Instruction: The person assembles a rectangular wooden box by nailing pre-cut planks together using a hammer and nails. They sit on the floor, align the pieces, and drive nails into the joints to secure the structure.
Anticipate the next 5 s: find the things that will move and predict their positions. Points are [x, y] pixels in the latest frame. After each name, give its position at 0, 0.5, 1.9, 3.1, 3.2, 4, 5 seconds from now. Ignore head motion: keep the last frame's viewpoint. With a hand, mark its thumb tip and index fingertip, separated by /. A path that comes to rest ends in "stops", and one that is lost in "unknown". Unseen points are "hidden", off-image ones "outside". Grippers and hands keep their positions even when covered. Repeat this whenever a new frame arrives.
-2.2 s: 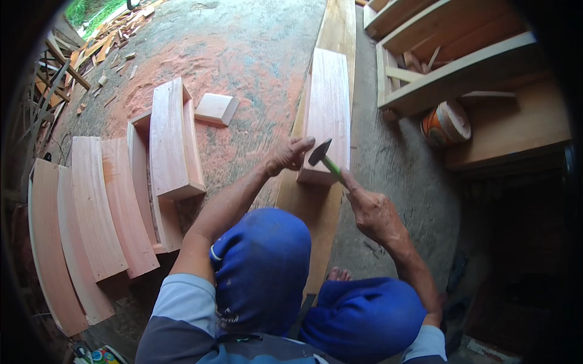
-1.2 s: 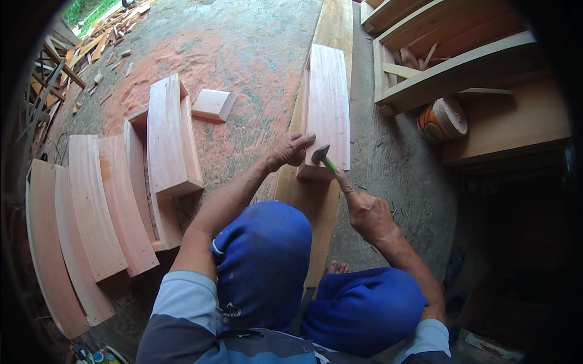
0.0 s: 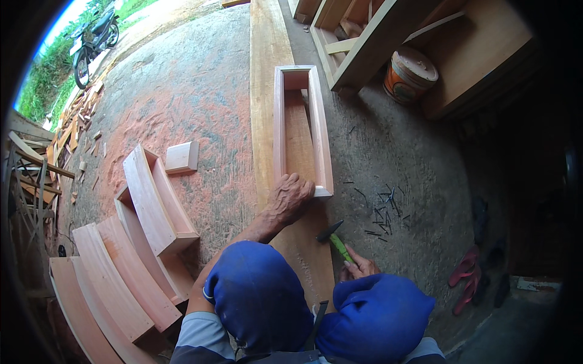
hammer with green handle: [338, 243] [338, 244] [358, 240] [358, 240] [358, 240] [358, 240] hidden
rectangular wooden box frame: [302, 130] [304, 130] [274, 140] [274, 140] [274, 140] hidden hidden
left hand: [307, 195]/[304, 192] [306, 197]/[305, 188] [211, 283]/[207, 263] outside/[170, 347] [170, 361]/[173, 340] outside outside
right hand: [348, 264]/[348, 246] [345, 265]/[346, 248] [365, 294]/[354, 278] outside outside outside outside

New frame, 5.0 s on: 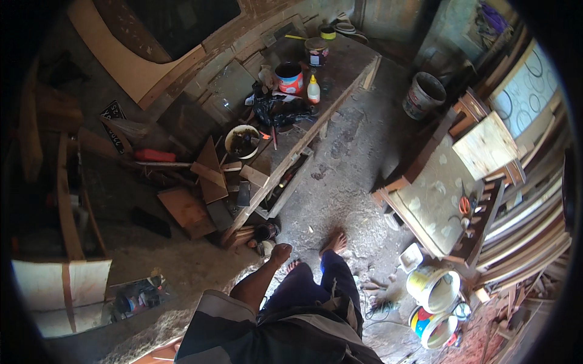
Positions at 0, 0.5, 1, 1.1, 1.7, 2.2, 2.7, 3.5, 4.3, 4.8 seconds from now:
black round backing pad: [311, 111] [311, 111] [311, 111] [311, 111] [311, 111] hidden hidden [364, 142] stops
left hand: [289, 245]/[289, 251] [282, 161]/[288, 169] [288, 142]/[287, 144] [289, 138]/[288, 137] [288, 135]/[284, 127] [308, 120]/[305, 116] [299, 118]/[301, 114] [362, 140]/[361, 131] [355, 118]/[363, 117] [356, 122]/[364, 120]
right hand: [351, 313]/[352, 310] [376, 280]/[377, 278] [369, 268]/[369, 267] [368, 265]/[368, 264] [362, 261]/[361, 264] [352, 260]/[350, 264] [343, 263]/[340, 266] [371, 148]/[365, 150] [371, 146]/[362, 145] [372, 143]/[364, 142]

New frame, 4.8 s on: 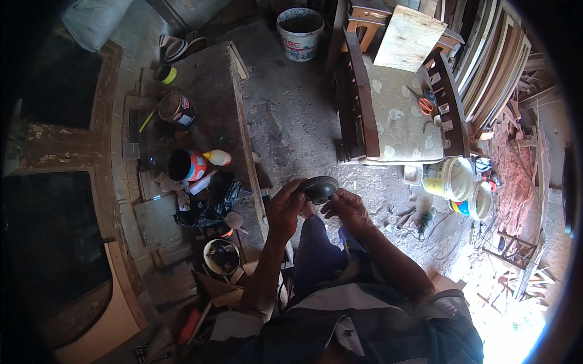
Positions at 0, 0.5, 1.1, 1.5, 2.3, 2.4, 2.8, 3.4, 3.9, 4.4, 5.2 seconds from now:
black round backing pad: [319, 189] [316, 210] [294, 228] [317, 224] [432, 240] [430, 246] [427, 250] [394, 244] [384, 237] [390, 241] [486, 264]
teal angle grinder: [425, 221] [425, 221] [425, 221] [425, 221] [425, 221] [425, 221] [425, 221] [425, 221] [419, 212] [447, 232] [533, 290]
left hand: [300, 194]/[302, 179] [319, 203]/[321, 193] [304, 226]/[305, 214] [309, 230]/[314, 218] [407, 228]/[405, 229] [410, 218]/[408, 218] [423, 182]/[421, 183] [420, 202]/[418, 203] [422, 207]/[417, 204] [441, 226]/[447, 215] [535, 273]/[544, 256]
right hand: [331, 196]/[322, 199] [337, 198]/[331, 182] [309, 223]/[305, 208] [318, 241]/[319, 203] [429, 237]/[425, 230] [423, 245]/[421, 239] [429, 247]/[422, 248] [417, 244]/[406, 244] [424, 249]/[416, 246] [420, 252]/[417, 248] [494, 278]/[492, 265]

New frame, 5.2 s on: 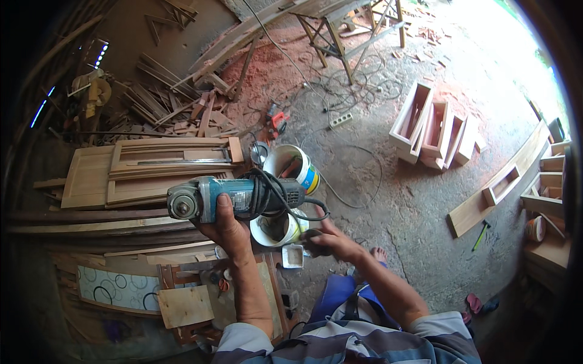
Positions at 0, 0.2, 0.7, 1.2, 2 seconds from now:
black round backing pad: [312, 241] [337, 268] [333, 292] [382, 272] [463, 211]
teal angle grinder: [235, 198] [224, 204] [229, 252] [247, 313] [404, 238]
left hand: [227, 195]/[198, 184] [224, 200]/[184, 188] [200, 240]/[174, 211] [252, 274]/[155, 254] [410, 223]/[368, 192]
right hand: [317, 240]/[316, 212] [339, 264]/[319, 250] [338, 302]/[308, 261] [389, 283]/[402, 216] [439, 247]/[476, 182]

